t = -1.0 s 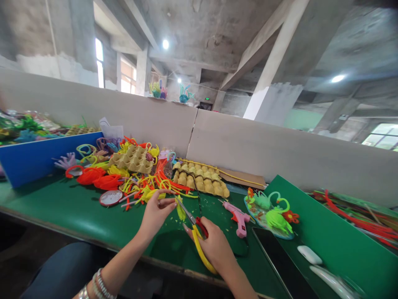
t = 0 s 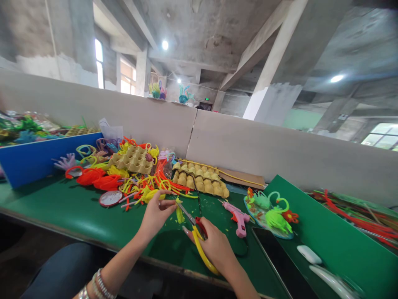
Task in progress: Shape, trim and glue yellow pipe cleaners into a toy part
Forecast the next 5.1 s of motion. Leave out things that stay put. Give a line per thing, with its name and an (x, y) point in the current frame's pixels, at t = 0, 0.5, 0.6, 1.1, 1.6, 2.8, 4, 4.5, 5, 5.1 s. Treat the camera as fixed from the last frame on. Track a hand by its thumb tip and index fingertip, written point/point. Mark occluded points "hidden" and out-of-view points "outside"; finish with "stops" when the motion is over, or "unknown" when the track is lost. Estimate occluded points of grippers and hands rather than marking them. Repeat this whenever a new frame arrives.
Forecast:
yellow pipe cleaner wing piece: (180, 213) (179, 213) (179, 213) (179, 211) (179, 207) (167, 198) (173, 204) (164, 196) (172, 203) (180, 211)
red and yellow handled scissors: (197, 229) (197, 229) (197, 229) (203, 222) (209, 215) (214, 222) (215, 226) stops
smartphone: (282, 262) (282, 262) (282, 262) (282, 262) (282, 262) (282, 262) hidden (279, 254) (282, 259) (277, 253)
left hand: (179, 205)/(172, 195) (180, 205)/(172, 195) (180, 206)/(172, 195) (179, 205)/(172, 192) (176, 202)/(171, 190) (166, 197)/(169, 189) (171, 195)/(167, 189) (169, 203)/(168, 195) (173, 204)/(176, 199) (178, 209)/(180, 204)
right hand: (193, 231)/(197, 231) (192, 230)/(199, 235) (192, 230)/(199, 236) (198, 223)/(205, 225) (204, 219)/(210, 216) (218, 226)/(220, 221) unknown

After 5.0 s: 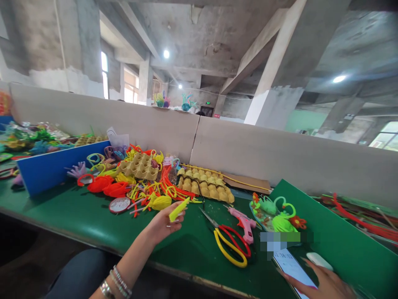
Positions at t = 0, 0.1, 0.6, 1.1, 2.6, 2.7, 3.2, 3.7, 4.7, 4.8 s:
yellow pipe cleaner wing piece: (180, 209) (187, 218) (187, 227) (187, 230) (191, 218) (191, 220) (190, 215) (191, 209) stops
red and yellow handled scissors: (222, 233) (222, 233) (220, 231) (220, 229) (216, 222) (213, 223) (206, 230) stops
smartphone: (291, 266) (285, 260) (285, 265) stops
left hand: (181, 211)/(183, 206) (185, 215)/(187, 211) (185, 220)/(186, 215) (183, 223)/(185, 217) (187, 211)/(185, 216) (189, 212)/(186, 216) (187, 209)/(185, 215) (184, 208)/(188, 212) (184, 210)/(190, 207) (185, 210)/(190, 208)
right hand: (287, 266)/(298, 262) (275, 259)/(280, 249) (223, 250)/(220, 232) (228, 247)/(230, 239) (213, 225)/(218, 220) (211, 227)/(215, 220) (200, 235)/(203, 228) (198, 236)/(202, 229) (202, 236)/(206, 227) (202, 236)/(206, 227)

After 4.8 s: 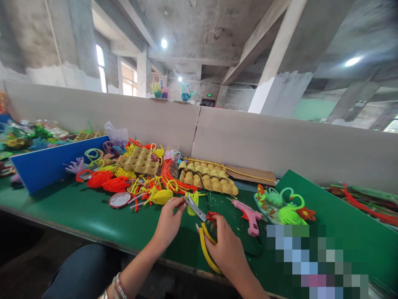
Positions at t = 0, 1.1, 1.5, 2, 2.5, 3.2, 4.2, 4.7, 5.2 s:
red and yellow handled scissors: (206, 226) (204, 227) (205, 227) (205, 228) (204, 227) (205, 228) (206, 228) (217, 218) (206, 227)
right hand: (205, 229)/(210, 221) (200, 229)/(205, 225) (203, 230)/(208, 225) (202, 231)/(207, 226) (200, 229)/(205, 226) (200, 228)/(204, 227) (201, 229)/(209, 235) (213, 219)/(219, 219) (202, 230)/(209, 227)

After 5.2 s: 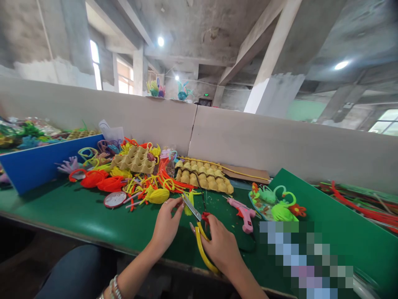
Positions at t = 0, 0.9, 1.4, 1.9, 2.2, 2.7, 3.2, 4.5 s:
yellow pipe cleaner wing piece: (188, 203) (188, 206) (187, 206) (188, 206) (188, 205) (188, 201) (189, 201) (194, 214)
red and yellow handled scissors: (202, 225) (200, 224) (201, 225) (201, 224) (202, 223) (221, 209) (219, 217) (215, 221)
left hand: (183, 204)/(187, 202) (183, 204)/(186, 201) (183, 204)/(186, 201) (183, 204)/(186, 201) (183, 204)/(185, 201) (183, 202)/(183, 198) (184, 201)/(185, 197) (190, 210)/(192, 211)
right hand: (198, 228)/(205, 225) (197, 226)/(201, 226) (197, 225)/(201, 228) (198, 225)/(200, 225) (197, 224)/(202, 228) (225, 217)/(229, 208) (220, 225)/(224, 217) (213, 211)/(214, 195)

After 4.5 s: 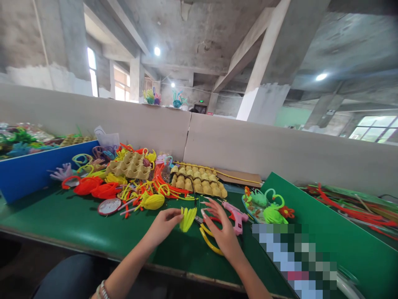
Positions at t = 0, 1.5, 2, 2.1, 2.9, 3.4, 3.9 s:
yellow pipe cleaner wing piece: (188, 218) (188, 216) (162, 190) (161, 190) (160, 190) (170, 198) (173, 206)
left hand: (184, 215)/(186, 215) (190, 218)/(191, 215) (161, 192)/(161, 191) (160, 192)/(160, 191) (161, 191)/(161, 189) (171, 200)/(170, 191) (175, 205)/(177, 198)
right hand: (205, 215)/(206, 199) (206, 215)/(202, 213) (193, 229)/(190, 213) (183, 239)/(181, 219) (150, 281)/(147, 250) (129, 278)/(135, 245) (194, 223)/(194, 227)

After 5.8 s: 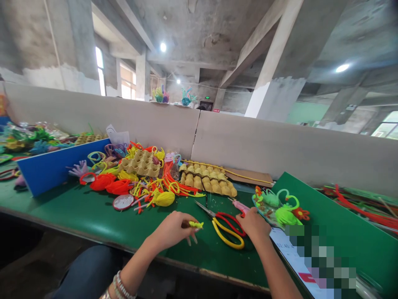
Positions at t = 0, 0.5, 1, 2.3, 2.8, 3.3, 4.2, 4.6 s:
yellow pipe cleaner wing piece: (196, 225) (194, 217) (194, 215) (189, 213) (186, 212) (185, 215) (188, 208) (188, 210)
pink hot glue gun: (244, 210) (264, 174) (274, 162) (229, 188) (225, 190) (224, 191) stops
left hand: (199, 229)/(201, 232) (204, 232)/(202, 214) (203, 226)/(203, 219) (195, 204)/(189, 222) (194, 205)/(182, 218) (191, 205)/(187, 197) (188, 214)/(186, 219) (191, 211)/(186, 210)
right hand: (241, 213)/(248, 210) (255, 182)/(270, 184) (256, 165)/(276, 171) (221, 199)/(232, 192) (218, 200)/(227, 195) (217, 200)/(226, 195) (217, 200)/(225, 197) (216, 202)/(224, 198)

